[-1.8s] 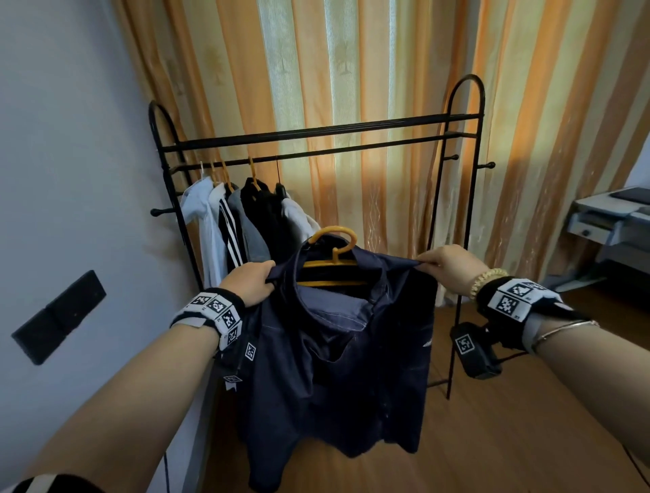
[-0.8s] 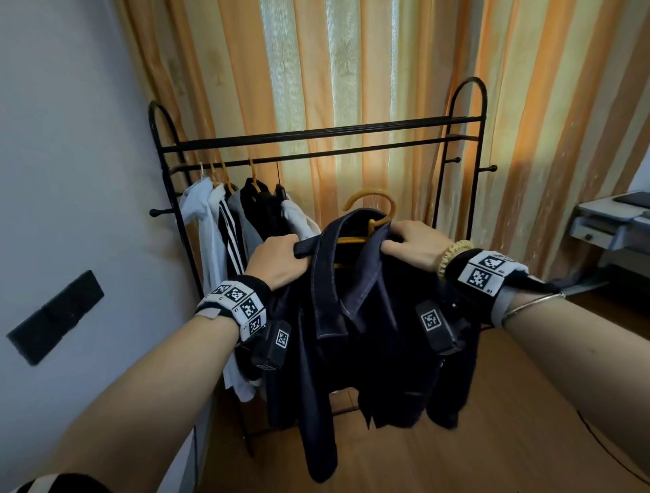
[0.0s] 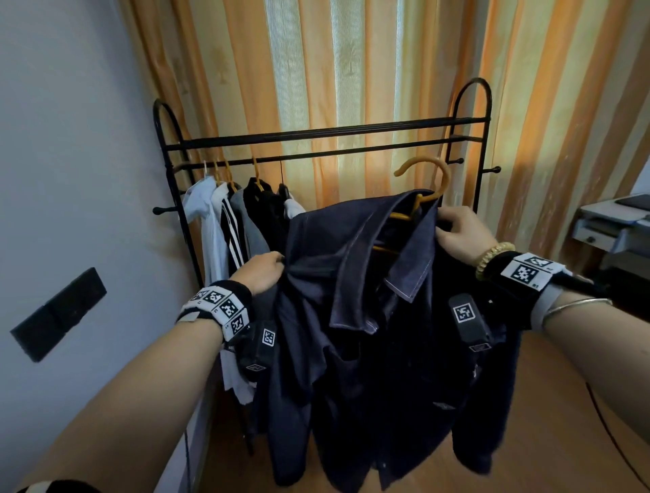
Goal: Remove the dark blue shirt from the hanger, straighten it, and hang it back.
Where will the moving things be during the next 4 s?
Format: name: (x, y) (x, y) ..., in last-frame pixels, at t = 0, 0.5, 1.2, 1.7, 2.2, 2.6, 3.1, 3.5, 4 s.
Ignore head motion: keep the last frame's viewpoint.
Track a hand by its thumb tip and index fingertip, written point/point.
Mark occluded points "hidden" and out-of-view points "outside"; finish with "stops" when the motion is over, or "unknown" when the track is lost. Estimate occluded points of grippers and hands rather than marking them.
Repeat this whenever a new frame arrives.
dark blue shirt on orange hanger: (381, 335) (375, 337) (374, 356) (369, 354) (351, 337) (337, 347) (346, 357) (336, 353) (342, 373)
left hand: (282, 258)/(285, 265) (265, 215)/(265, 232) (307, 240)/(308, 245) (323, 232)/(323, 237) (298, 231)/(288, 246) (270, 239)/(253, 247) (290, 239)/(273, 250) (277, 238)/(263, 251) (315, 259)/(296, 265)
right hand: (425, 225)/(414, 224) (421, 260)/(411, 262) (415, 243)/(399, 238) (416, 248)/(399, 243) (447, 260)/(453, 242) (471, 258)/(472, 264) (411, 246)/(409, 238) (417, 250)/(415, 255) (380, 220)/(376, 226)

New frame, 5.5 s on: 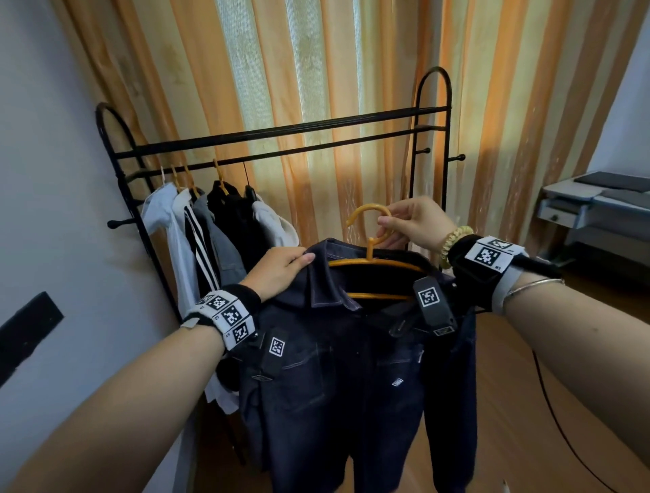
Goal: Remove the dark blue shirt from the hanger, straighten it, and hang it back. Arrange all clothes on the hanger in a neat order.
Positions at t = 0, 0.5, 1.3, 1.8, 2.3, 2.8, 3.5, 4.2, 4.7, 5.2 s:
dark blue shirt on orange hanger: (355, 371) (374, 368) (360, 334) (373, 318) (444, 322) (394, 267) (308, 227) (309, 229) (314, 235) (313, 240)
white hoodie on black hanger: (276, 229) (276, 229) (276, 229) (276, 229) (276, 229) (276, 229) (284, 249) (281, 239) (282, 246) (281, 257)
left hand: (311, 255)/(295, 274) (340, 269)/(334, 255) (328, 236)/(326, 246) (340, 235)/(339, 241) (342, 250)/(338, 255) (308, 219)/(306, 224) (266, 194)/(264, 190) (253, 181)/(245, 173) (273, 218)/(255, 215) (270, 216)/(251, 210)
right hand: (379, 219)/(375, 225) (366, 219)/(361, 223) (416, 237)/(415, 238) (413, 247)/(411, 248) (432, 247)/(434, 252) (390, 209)/(386, 208) (310, 174)/(307, 166) (283, 181)/(295, 184) (305, 193)/(307, 195) (296, 210)/(305, 204)

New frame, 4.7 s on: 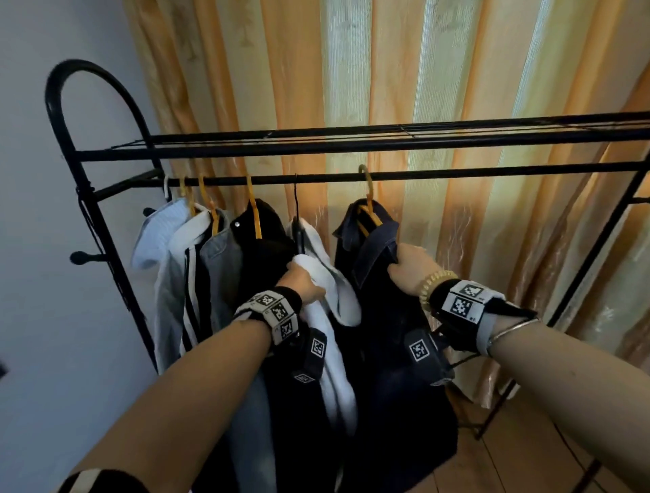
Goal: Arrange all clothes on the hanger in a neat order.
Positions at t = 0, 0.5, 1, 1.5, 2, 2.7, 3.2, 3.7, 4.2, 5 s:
dark blue shirt on orange hanger: (391, 356) (387, 358) (390, 346) (383, 335) (475, 332) (647, 338) outside (649, 339) outside outside
white hoodie on black hanger: (330, 341) (322, 368) (320, 353) (327, 340) (404, 347) (511, 347) (505, 342) (457, 343) (473, 348) (479, 348)
left hand: (323, 293)/(298, 275) (319, 292)/(292, 268) (299, 202)/(292, 180) (327, 191)/(327, 171) (425, 186)/(423, 162) (510, 183)/(518, 159) (523, 185)/(531, 155) (515, 178)/(512, 169) (522, 193)/(536, 159) (514, 183)/(508, 173)
right hand: (393, 264)/(395, 267) (368, 293)/(388, 276) (376, 197)/(375, 171) (374, 180)/(368, 171) (465, 180)/(458, 162) (577, 177)/(562, 155) (633, 175)/(617, 155) (612, 176)/(597, 154) (613, 178)/(600, 152) (603, 187)/(602, 153)

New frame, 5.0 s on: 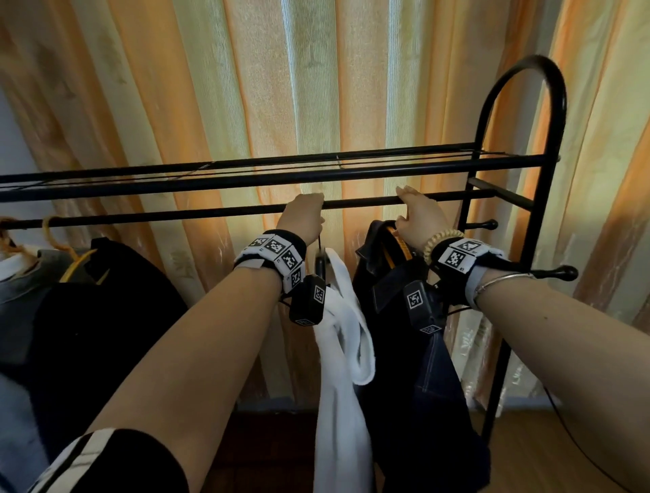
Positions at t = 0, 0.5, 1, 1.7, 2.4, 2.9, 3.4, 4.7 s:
dark blue shirt on orange hanger: (418, 381) (416, 389) (235, 255) stops
white hoodie on black hanger: (342, 381) (332, 382) (350, 396) stops
black garment on orange hanger: (96, 341) (96, 341) (96, 341) (96, 341) (101, 374) (191, 368) (270, 375) (240, 380)
light denim jacket on orange hanger: (18, 356) (18, 356) (18, 356) (18, 356) (63, 405) (136, 385) (223, 390) (179, 396)
left hand: (319, 217)/(319, 206) (329, 220)/(325, 191) (233, 231)/(239, 220) outside/(3, 223) (63, 226)/(77, 222) (127, 221)/(139, 214) (221, 220)/(232, 197) (159, 227)/(170, 205)
right hand: (398, 218)/(399, 185) (388, 226)/(395, 180) (273, 221)/(264, 218) (55, 222)/(66, 209) (108, 215)/(119, 204) (192, 209)/(199, 199) (258, 206)/(265, 195) (216, 223)/(228, 194)

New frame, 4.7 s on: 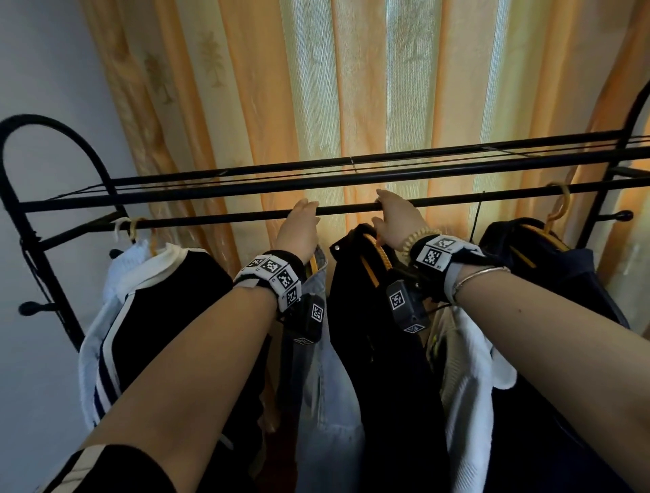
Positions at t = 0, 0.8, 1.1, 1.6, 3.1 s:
black garment on orange hanger: (391, 376) (409, 386) stops
black jacket with white stripes on hanger: (162, 335) (162, 335) (162, 335) (95, 371) (164, 386)
pale blue shirt on white hanger: (105, 320) (105, 320) (105, 320) (85, 366) (91, 373)
left hand: (307, 223)/(313, 201) (263, 223)/(264, 210) (175, 225)/(180, 228) (132, 236)/(142, 229) (109, 228)/(121, 223)
right hand: (375, 217)/(379, 188) (325, 224)/(311, 202) (216, 220)/(212, 218) (127, 226)/(133, 214) (182, 228)/(192, 208)

